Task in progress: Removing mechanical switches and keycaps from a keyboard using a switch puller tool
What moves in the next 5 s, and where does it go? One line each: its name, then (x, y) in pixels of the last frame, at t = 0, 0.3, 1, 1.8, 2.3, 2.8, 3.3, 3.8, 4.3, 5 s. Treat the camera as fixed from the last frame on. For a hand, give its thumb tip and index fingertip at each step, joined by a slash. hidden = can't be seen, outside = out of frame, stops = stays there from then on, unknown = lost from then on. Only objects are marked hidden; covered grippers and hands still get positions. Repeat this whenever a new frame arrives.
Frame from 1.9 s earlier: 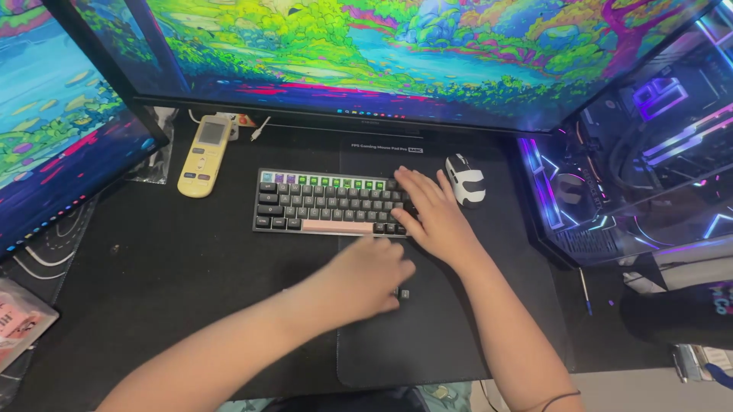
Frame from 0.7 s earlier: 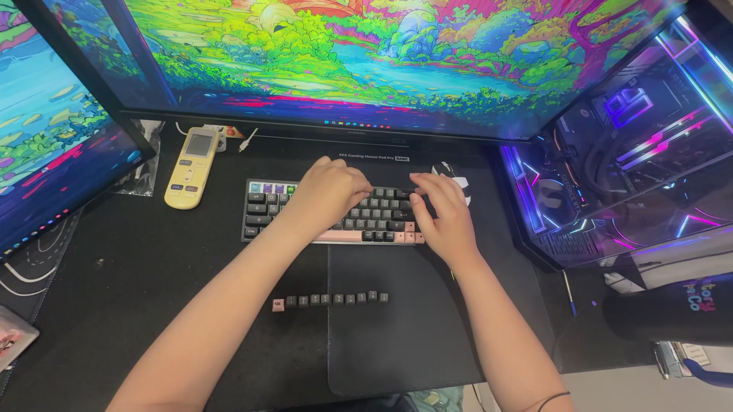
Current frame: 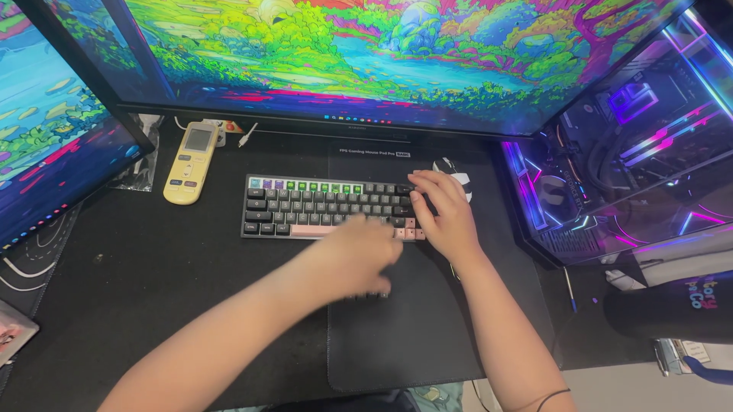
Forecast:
dark gray keycap: (385, 294) (375, 257) (352, 174) (360, 186) stops
dark gray keycap: (373, 293) (373, 293) (373, 293) (373, 293) (373, 293) (373, 293) (373, 293) hidden hidden (386, 238)
left hand: (386, 283)/(388, 259) (381, 300)/(390, 288) (349, 176)/(351, 165) (355, 190)/(358, 188) (355, 190)/(356, 189) (350, 200)/(354, 195) (375, 304)/(374, 282) (375, 296)/(373, 286) (382, 307)/(383, 274) (391, 248)/(390, 244)

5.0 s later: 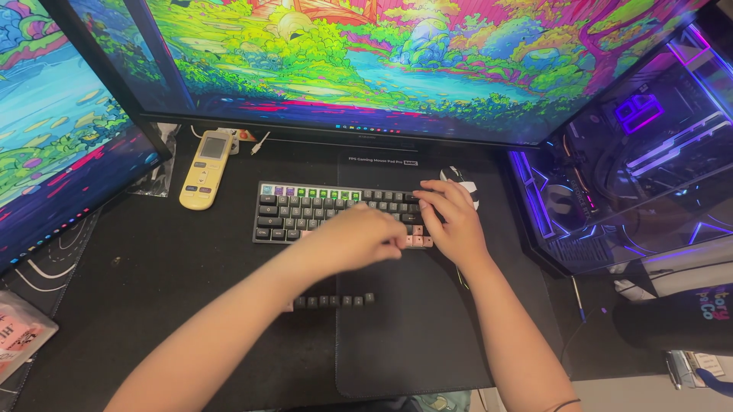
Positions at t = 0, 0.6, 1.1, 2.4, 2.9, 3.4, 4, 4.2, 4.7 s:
dark gray keycap: (395, 244) (358, 185) (355, 189) stops
dark gray keycap: (370, 298) (370, 298) (370, 298) (370, 298) (370, 298) (370, 298) (359, 246) (355, 229) (347, 188)
left hand: (401, 254)/(399, 250) (360, 187)/(357, 185) (353, 191)/(357, 184) (354, 192)/(357, 192) (356, 192)/(353, 183) (354, 200)/(350, 178) (363, 298)/(370, 292) (372, 295)/(374, 293) (346, 192)/(352, 184)

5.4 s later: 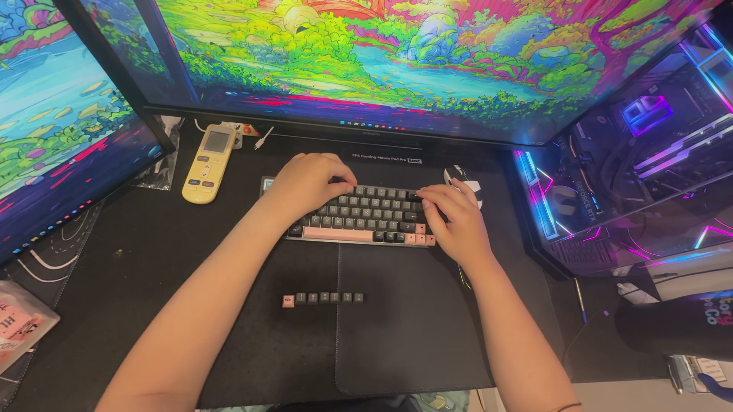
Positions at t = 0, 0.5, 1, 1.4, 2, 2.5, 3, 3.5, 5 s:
dark gray keycap: (359, 298) (359, 298) (348, 230) (339, 177) (339, 186) (340, 188) (339, 187) hidden (338, 188)
left hand: (349, 188)/(353, 183) (360, 245)/(359, 234) (376, 289)/(375, 280) (335, 177)/(338, 172) (334, 190)/(334, 188) (337, 189)/(341, 188) (334, 190)/(341, 179) (344, 187)/(344, 165) (351, 289)/(360, 278)

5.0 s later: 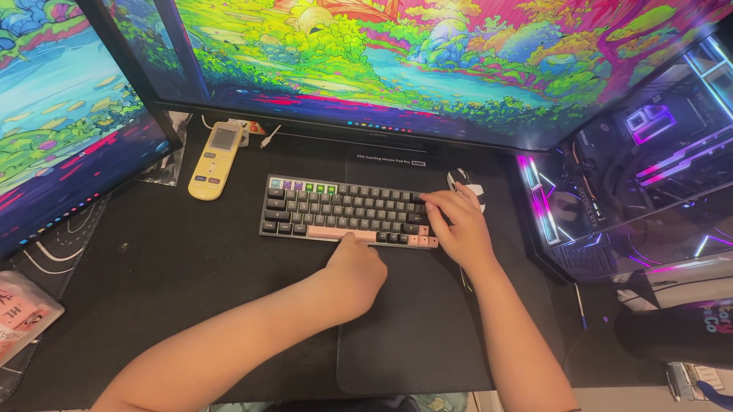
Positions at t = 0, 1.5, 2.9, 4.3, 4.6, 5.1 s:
dark gray keycap: (338, 296) (338, 296) (338, 296) hidden (324, 179) (322, 184)
left hand: (354, 289)/(363, 278) (327, 187)/(330, 182) (328, 184)/(325, 187) (359, 288)/(349, 279) (317, 179)/(315, 174) (313, 186)/(312, 181)

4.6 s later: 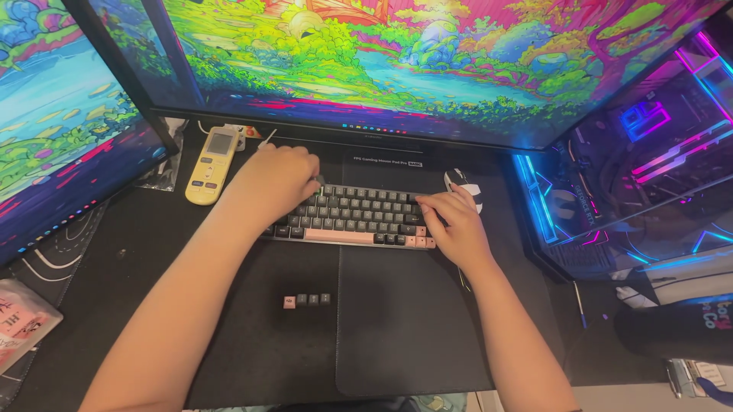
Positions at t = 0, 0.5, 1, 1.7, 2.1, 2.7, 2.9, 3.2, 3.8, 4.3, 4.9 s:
dark gray keycap: (325, 299) (325, 299) (325, 299) (325, 299) (325, 299) (329, 211) (306, 183) stops
dark gray keycap: (314, 299) (314, 299) (314, 299) (314, 299) (314, 299) (314, 299) (314, 299) (314, 299) (314, 299) (314, 299) (323, 255)
left hand: (312, 181)/(310, 176) (309, 188)/(308, 183) (314, 190)/(313, 190) (311, 189)/(312, 188) (312, 289)/(319, 267) (322, 214)/(328, 215) (298, 189)/(302, 182) (301, 190)/(301, 187) (302, 188)/(303, 189) (305, 275)/(314, 253) (327, 270)/(329, 262)

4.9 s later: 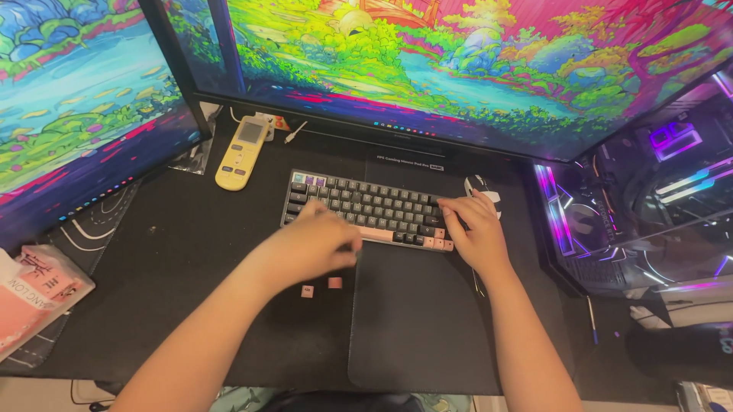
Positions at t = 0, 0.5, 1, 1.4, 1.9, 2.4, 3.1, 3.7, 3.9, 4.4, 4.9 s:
dark gray keycap: (347, 247) (319, 175) stops
dark keycap with pink underside: (334, 283) (334, 283) (334, 283) (334, 283) (334, 283) (343, 279) (346, 274) (348, 270) (348, 269) (318, 176) (316, 172)
left hand: (350, 262)/(352, 254) (319, 181)/(324, 171) (323, 188)/(324, 176) (319, 182)/(322, 165) (319, 189)/(317, 186) (337, 297)/(335, 273) (327, 271)/(330, 274) (338, 279)/(337, 274) (335, 282)/(343, 272) (314, 181)/(319, 170) (310, 178)/(321, 167)

